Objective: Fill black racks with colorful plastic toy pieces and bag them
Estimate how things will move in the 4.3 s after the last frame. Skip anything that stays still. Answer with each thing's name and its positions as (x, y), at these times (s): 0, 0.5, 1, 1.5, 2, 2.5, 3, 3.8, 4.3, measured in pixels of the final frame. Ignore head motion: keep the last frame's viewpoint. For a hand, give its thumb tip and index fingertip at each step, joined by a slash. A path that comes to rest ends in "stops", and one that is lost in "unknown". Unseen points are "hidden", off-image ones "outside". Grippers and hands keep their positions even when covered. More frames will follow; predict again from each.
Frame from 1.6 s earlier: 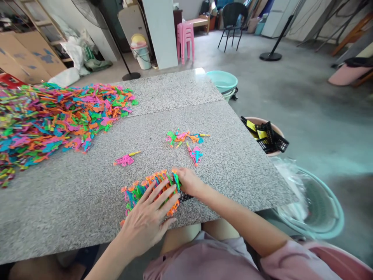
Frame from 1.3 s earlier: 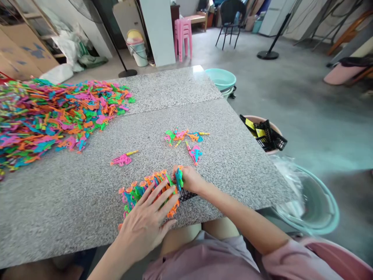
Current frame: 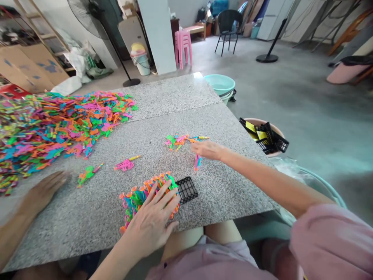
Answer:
pink and blue plastic toy: (198, 160) (187, 195) hidden hidden hidden hidden hidden hidden hidden
pink and orange plastic toy: (181, 141) (181, 141) (181, 141) (183, 151) (187, 163) (189, 165) (175, 184) hidden hidden
blue and orange plastic toy: (196, 139) (196, 139) (196, 139) (196, 139) (196, 139) (196, 139) (196, 139) (198, 180) (178, 201)
left hand: (174, 218)/(181, 200) (173, 219)/(181, 199) (182, 204)/(183, 194) (181, 207)/(182, 195) (170, 213)/(177, 201) (172, 211)/(178, 201) (173, 210)/(178, 201) (174, 210)/(179, 199) (178, 211)/(184, 192)
right hand: (196, 152)/(196, 157) (185, 202)/(186, 202) (188, 176)/(183, 174) (190, 160)/(186, 157) (187, 172)/(189, 166) (177, 179)/(178, 174) (171, 187)/(170, 188) (192, 189)/(191, 189) (184, 206)/(178, 202)

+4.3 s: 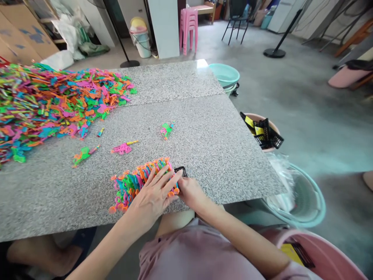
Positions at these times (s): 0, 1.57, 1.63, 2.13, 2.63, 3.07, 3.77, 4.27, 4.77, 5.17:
green and pink plastic toy: (167, 130) (172, 166) hidden hidden hidden hidden hidden hidden hidden hidden
pink plastic toy: (122, 149) (122, 149) (122, 149) (122, 149) (168, 150) (187, 151) stops
green and orange plastic toy: (83, 156) (83, 156) (83, 156) (85, 154) (142, 144) (189, 136) (192, 137) (198, 133) (195, 171) (182, 180)
blue and orange plastic toy: hidden (91, 158) (91, 158) (97, 153) (132, 153) (173, 153) stops
left hand: (174, 193)/(182, 176) (175, 195)/(182, 182) (173, 196)/(178, 179) (106, 152)/(91, 149) unknown
right hand: (179, 191)/(174, 187) (169, 171)/(169, 172) (171, 172)/(169, 172) (190, 158)/(190, 153) (190, 158)/(189, 153) (199, 141)/(194, 139) (202, 140)/(198, 139) (206, 142)/(202, 141) (185, 186)/(186, 185) (178, 188)/(177, 184)

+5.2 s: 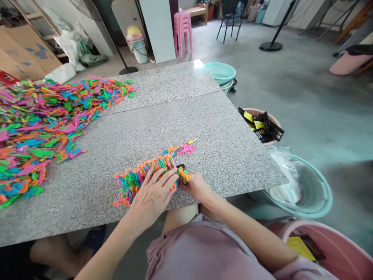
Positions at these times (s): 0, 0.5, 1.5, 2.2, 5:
pink plastic toy: (186, 149) (184, 148) (172, 168) hidden hidden
blue and orange plastic toy: (171, 152) (171, 152) (171, 152) (183, 147) hidden
left hand: (175, 187)/(182, 174) (172, 186)/(176, 177) (171, 187)/(177, 176) (173, 187)/(177, 178) (91, 149)/(85, 148)
right hand: (180, 184)/(178, 180) (195, 143)/(190, 144) (170, 170)/(168, 170) (189, 154)/(190, 153) unknown

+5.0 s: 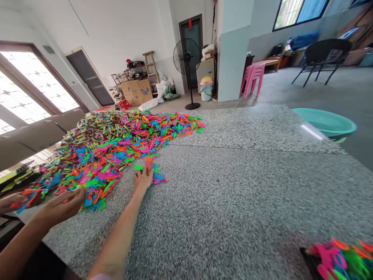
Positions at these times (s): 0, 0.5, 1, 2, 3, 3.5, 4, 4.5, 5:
pink and green plastic toy: hidden (187, 218) (180, 244) outside stops
blue and pink plastic toy: (157, 178) (221, 217) (233, 244) (287, 274) stops
orange and blue plastic toy: hidden hidden hidden hidden (211, 173) (168, 176) (178, 220) (224, 227) (224, 227)
orange and green plastic toy: hidden hidden hidden hidden hidden hidden hidden (182, 218) (214, 211)
left hand: (153, 174)/(149, 170) (211, 212)/(204, 196) (183, 237)/(182, 222) (197, 192)/(193, 183) (210, 166)/(206, 162) (165, 176)/(161, 174) (177, 206)/(174, 209) (183, 208)/(174, 196) (210, 189)/(212, 182)

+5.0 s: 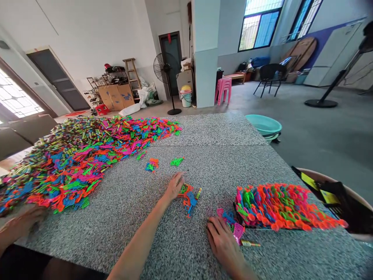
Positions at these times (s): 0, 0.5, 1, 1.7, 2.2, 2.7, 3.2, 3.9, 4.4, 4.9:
blue and pink plastic toy: (226, 217) (226, 217) (226, 217) (226, 217) (226, 217) (226, 217) (226, 217) (226, 217) (222, 196) (231, 187)
orange and blue plastic toy: (190, 200) (190, 200) (195, 204) (199, 210) (203, 215) (203, 215) (203, 215) (208, 223) (197, 196) (211, 186)
orange and green plastic toy: (183, 190) (183, 192) (186, 194) (171, 217) (176, 278) outside outside outside (215, 218) (232, 217)
blue plastic toy with orange trim: hidden hidden hidden hidden hidden (149, 177) (149, 177) (149, 177) (149, 177) (163, 174)
left hand: (181, 176)/(184, 172) (164, 161)/(164, 158) (188, 197)/(189, 188) (168, 216)/(166, 214) (178, 264)/(174, 251) outside outside (213, 240)/(211, 222) (191, 194)/(189, 185) (173, 183)/(166, 173)
right hand: (210, 229)/(206, 226) (210, 229)/(204, 226) (197, 223)/(187, 209) (194, 221)/(187, 214) (201, 246)/(192, 237) outside outside outside (214, 219)/(215, 201) (307, 240)/(314, 227)

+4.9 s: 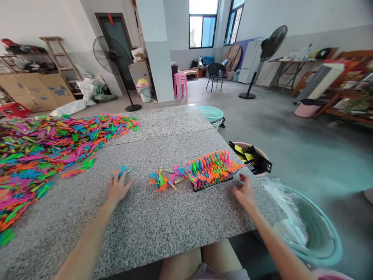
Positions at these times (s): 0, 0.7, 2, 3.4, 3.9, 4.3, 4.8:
black rack filled with colorful toys: (212, 171) (200, 198) (138, 219) stops
pink and green plastic toy: (171, 180) (171, 180) (171, 180) (171, 180) (177, 170) (181, 186) (184, 212)
orange and green plastic toy: (161, 182) (161, 182) (193, 191) (175, 199) hidden hidden hidden
blue plastic toy with orange trim: (122, 171) (160, 165) stops
left hand: (136, 178)/(127, 171) (163, 182)/(151, 167) (174, 230)/(176, 211) (171, 223)/(173, 211) (174, 221)/(176, 207) (175, 221)/(176, 210) (170, 221)/(177, 210)
right hand: (234, 186)/(237, 177) (219, 210)/(217, 207) (199, 193)/(196, 193) (170, 203)/(171, 206) (182, 180)/(179, 175) (185, 192)/(184, 194) (180, 222)/(178, 220)

